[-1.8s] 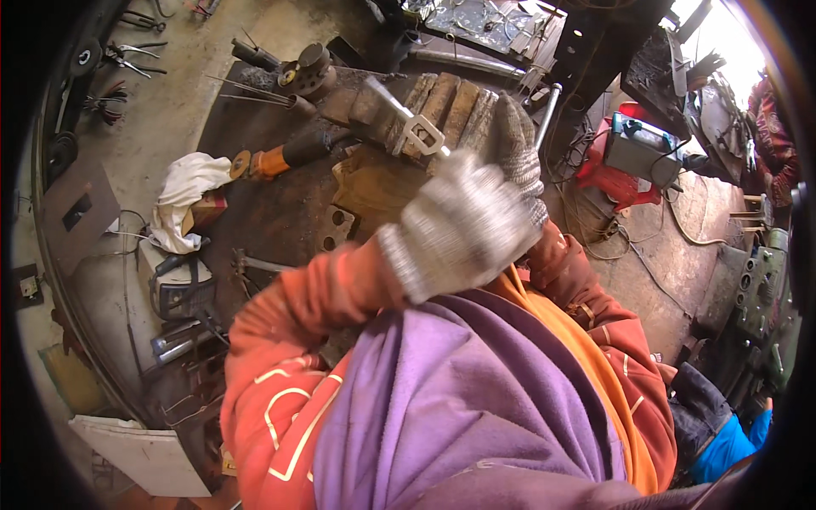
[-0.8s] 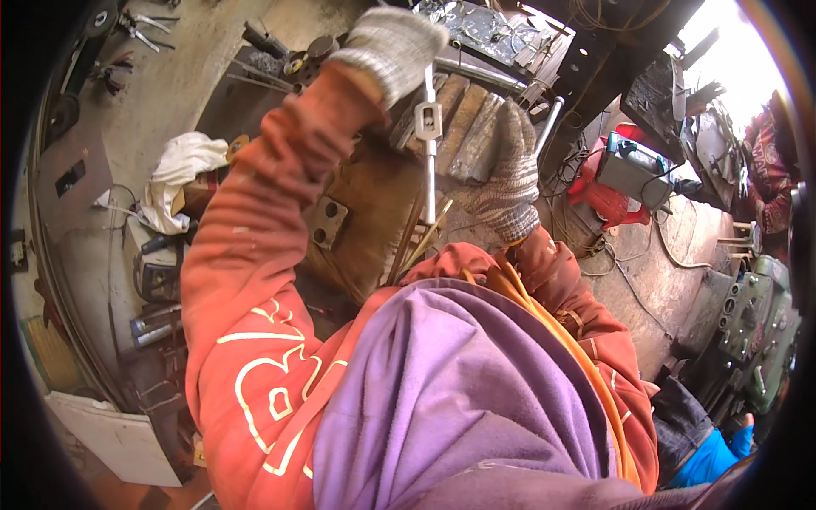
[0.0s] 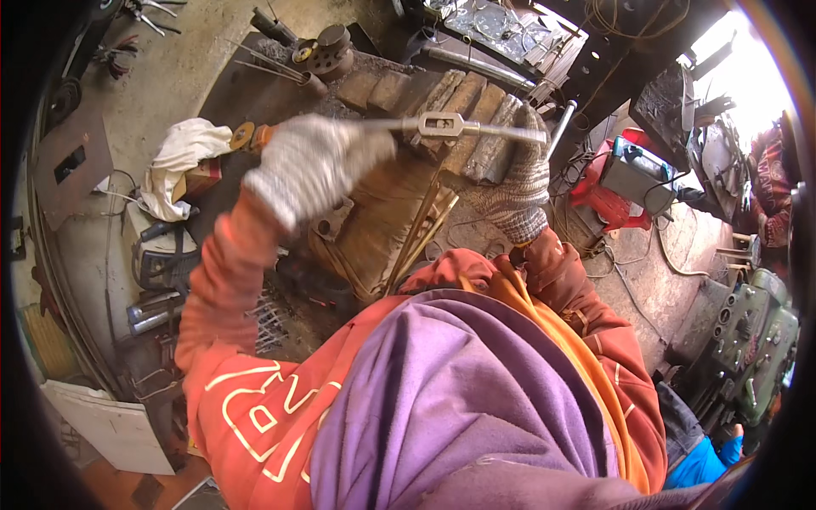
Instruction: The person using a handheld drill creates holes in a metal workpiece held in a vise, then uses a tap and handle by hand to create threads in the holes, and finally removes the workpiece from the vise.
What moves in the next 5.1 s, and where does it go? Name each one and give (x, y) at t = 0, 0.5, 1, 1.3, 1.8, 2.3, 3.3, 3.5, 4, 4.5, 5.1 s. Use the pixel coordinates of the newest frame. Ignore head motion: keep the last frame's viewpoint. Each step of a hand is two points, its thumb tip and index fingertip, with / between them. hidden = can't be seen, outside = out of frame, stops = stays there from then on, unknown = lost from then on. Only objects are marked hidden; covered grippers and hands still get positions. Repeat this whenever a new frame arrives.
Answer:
silver tap wrench: (440, 124) (430, 113) (448, 117) (404, 109) (441, 123) (441, 119) (449, 130) (446, 124) (451, 126) hidden hidden
left hand: (372, 154)/(369, 143) (522, 189)/(506, 169) (440, 90)/(432, 81) (526, 179)/(513, 161) (393, 140)/(389, 130) (528, 193)/(509, 175) (479, 246)/(446, 224) (398, 155)/(370, 140) (506, 238)/(485, 218) (509, 145)/(514, 127) (508, 149)/(496, 133)
right hand: (448, 182)/(516, 106) (475, 143)/(498, 107) (477, 171)/(524, 100) (486, 155)/(522, 104) (456, 176)/(513, 106) (496, 133)/(500, 111) (521, 119)/(507, 101) (476, 153)/(511, 105) (459, 178)/(508, 106) (451, 169)/(519, 108) (504, 128)/(507, 107)

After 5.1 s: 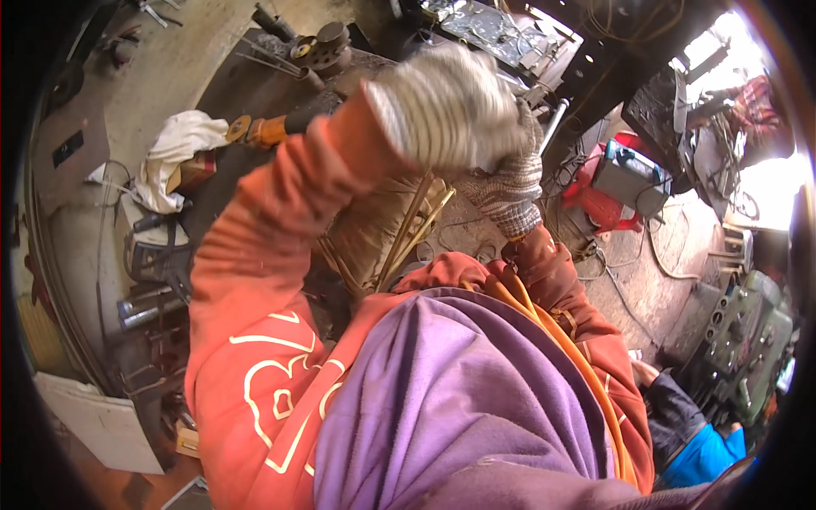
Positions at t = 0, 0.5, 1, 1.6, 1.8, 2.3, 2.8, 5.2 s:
silver tap wrench: hidden hidden (456, 109) (435, 111) (442, 113) (497, 112) (432, 114) hidden
left hand: (505, 139)/(494, 124) (507, 187)/(500, 143) (461, 309)/(480, 266) (415, 112)/(405, 78) (410, 268)/(411, 243) (475, 99)/(474, 85) (414, 159)/(399, 136) (498, 236)/(514, 215)
right hand: (502, 123)/(506, 103) (461, 148)/(518, 103) (453, 152)/(520, 100) (459, 150)/(517, 102) (468, 141)/(514, 100) (494, 132)/(512, 105) (460, 156)/(520, 103) (428, 159)/(442, 121)

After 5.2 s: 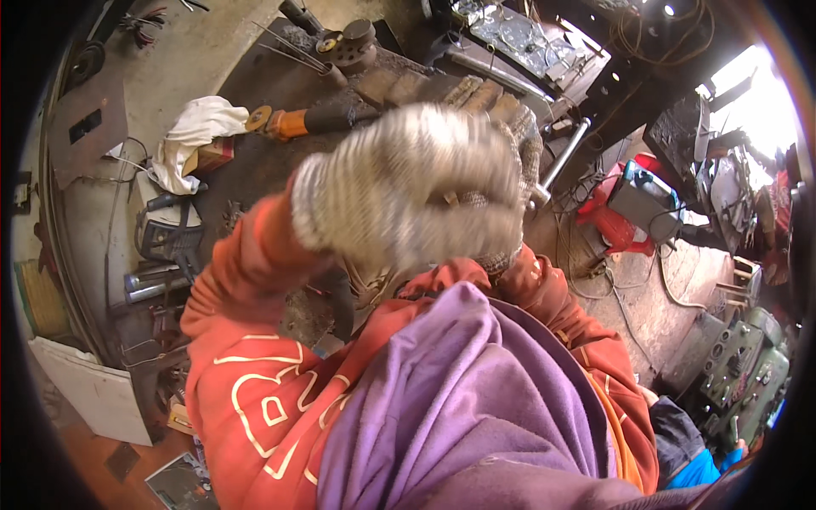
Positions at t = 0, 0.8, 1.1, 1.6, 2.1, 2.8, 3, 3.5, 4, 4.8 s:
silver tap wrench: hidden (443, 130) (449, 160) (482, 138) (518, 115) (461, 160) (456, 118) (477, 106) (350, 205) (363, 199)
brass rod frame workpiece: (420, 239) (420, 239) (420, 239) (420, 239) (420, 239) (420, 239) (420, 239) (420, 239) (420, 239) (453, 215)
steel vise handle: (562, 158) (562, 158) (562, 158) (562, 158) (562, 158) (562, 158) (562, 158) (562, 158) (562, 158) (529, 209)
left hand: (487, 258)/(506, 238) (429, 262)/(469, 246) (463, 130)/(465, 113) (484, 201)/(504, 185) (461, 112)/(518, 106) (437, 150)/(472, 129) (453, 128)/(449, 116) (472, 128)/(448, 105) (347, 186)/(356, 196) (452, 178)/(446, 175)
right hand: (432, 171)/(448, 133) (417, 205)/(427, 156) (422, 197)/(437, 145) (424, 198)/(436, 146) (417, 197)/(425, 146) (417, 188)/(436, 136) (422, 197)/(433, 151) (421, 190)/(442, 147) (455, 216)/(465, 176) (492, 236)/(483, 208)

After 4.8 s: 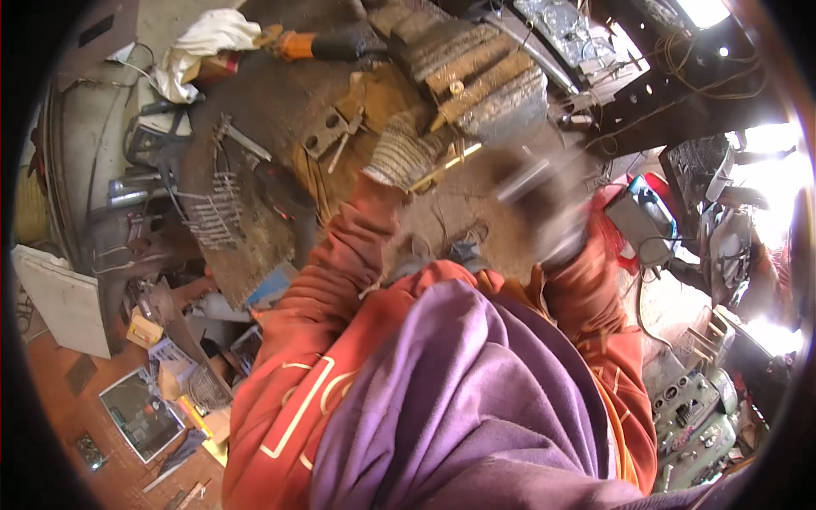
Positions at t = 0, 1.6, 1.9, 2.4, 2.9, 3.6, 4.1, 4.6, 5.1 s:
brass rod frame workpiece: (440, 159) (360, 308) (388, 279) (405, 234) (419, 165) (445, 150) (474, 136) (482, 134) (499, 122)
steel vise handle: (525, 178) (533, 174) (533, 174) (533, 174) (533, 174) (533, 174) (533, 174) (533, 174) (549, 169)
left hand: (453, 127)/(447, 124) (265, 331)/(283, 326) (298, 335)/(306, 331) (365, 258)/(357, 249) (445, 196)/(457, 186) (452, 184)/(459, 168) (470, 171)/(471, 154) (479, 157)/(482, 144) (479, 147)/(489, 141)
right hand: (476, 192)/(475, 162) (396, 246)/(395, 254) (373, 264)/(380, 255) (391, 223)/(401, 214) (407, 178)/(415, 169) (443, 184)/(460, 159) (484, 203)/(485, 194) (489, 188)/(491, 190) (560, 148)/(550, 143)

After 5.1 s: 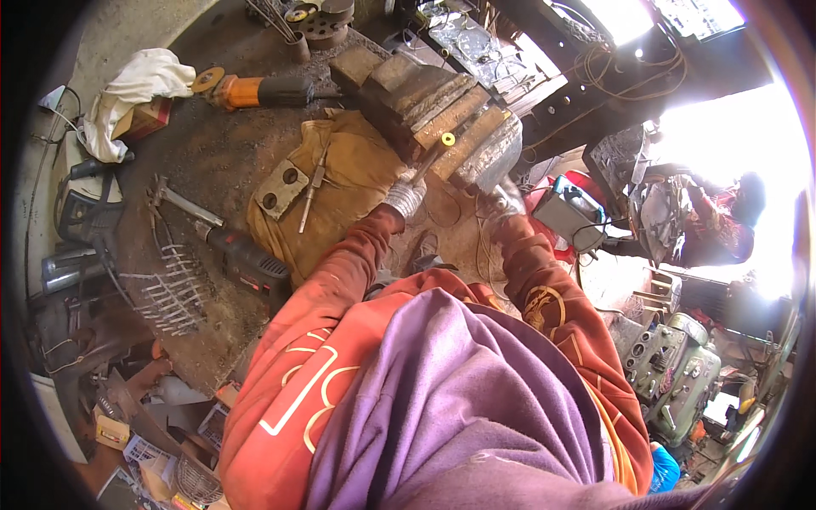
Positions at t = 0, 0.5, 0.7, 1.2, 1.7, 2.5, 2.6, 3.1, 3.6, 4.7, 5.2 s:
brass rod frame workpiece: (433, 156) (423, 154) (435, 155) (433, 156) (426, 155) (435, 174) (431, 178) (405, 183) (405, 193) stops
steel vise handle: (502, 195) (536, 186) (583, 173) (566, 167) (550, 170) (527, 175) (523, 177) (497, 196) (509, 186) stops
dark gray electric drill: (250, 258) (250, 258) (250, 258) (250, 258) (250, 258) (250, 258) (250, 258) (250, 258) (249, 277) (342, 258) (623, 94)
left hand: (414, 182)/(421, 174) (411, 185)/(414, 176) (426, 175)/(419, 170) (435, 182)/(415, 169) (430, 185)/(411, 174) (425, 195)/(423, 184) (420, 194)/(417, 187) (428, 198)/(418, 192) (232, 250)/(199, 249) (242, 220)/(202, 193) (646, 185)/(629, 49)
right hand: (496, 171)/(487, 168) (500, 290)/(475, 174) (532, 229)/(515, 135) (544, 184)/(556, 133) (557, 155)/(565, 120) (525, 132)/(522, 116) (516, 136)/(510, 124) (485, 158)/(472, 157) (573, 141)/(569, 117) (401, 323)/(392, 236) (661, 186)/(692, 96)

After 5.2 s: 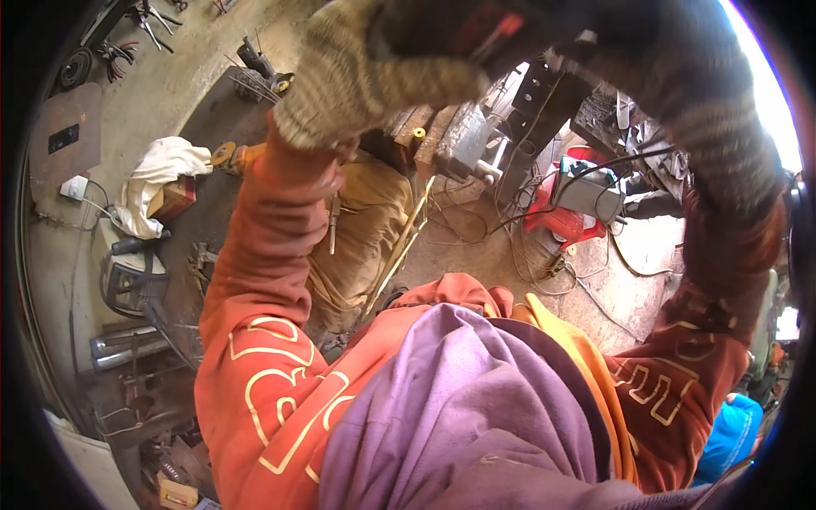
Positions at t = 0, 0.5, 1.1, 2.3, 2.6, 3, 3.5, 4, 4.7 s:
silver tap wrench: (334, 210) hidden hidden (340, 225) (290, 228) (376, 32) (411, 99) (398, 109) (425, 109)
dark gray electric drill: (491, 28) (471, 23) (470, 32) (298, 316) stops
left hand: (498, 60)/outside (481, 43)/outside (477, 59)/(458, 8) (301, 339)/(288, 330) (278, 328)/(278, 328) (285, 318)/(284, 334) (231, 286)/(225, 301) (404, 103)/(383, 112) (444, 86)/(430, 90)
right hand: (568, 74)/outside (567, 27)/outside (559, 25)/outside (334, 200)/(329, 194) (318, 219)/(303, 216) (388, 50)/(379, 36) (409, 121)/(393, 95) (419, 116)/(402, 116) (442, 163)/(419, 130)

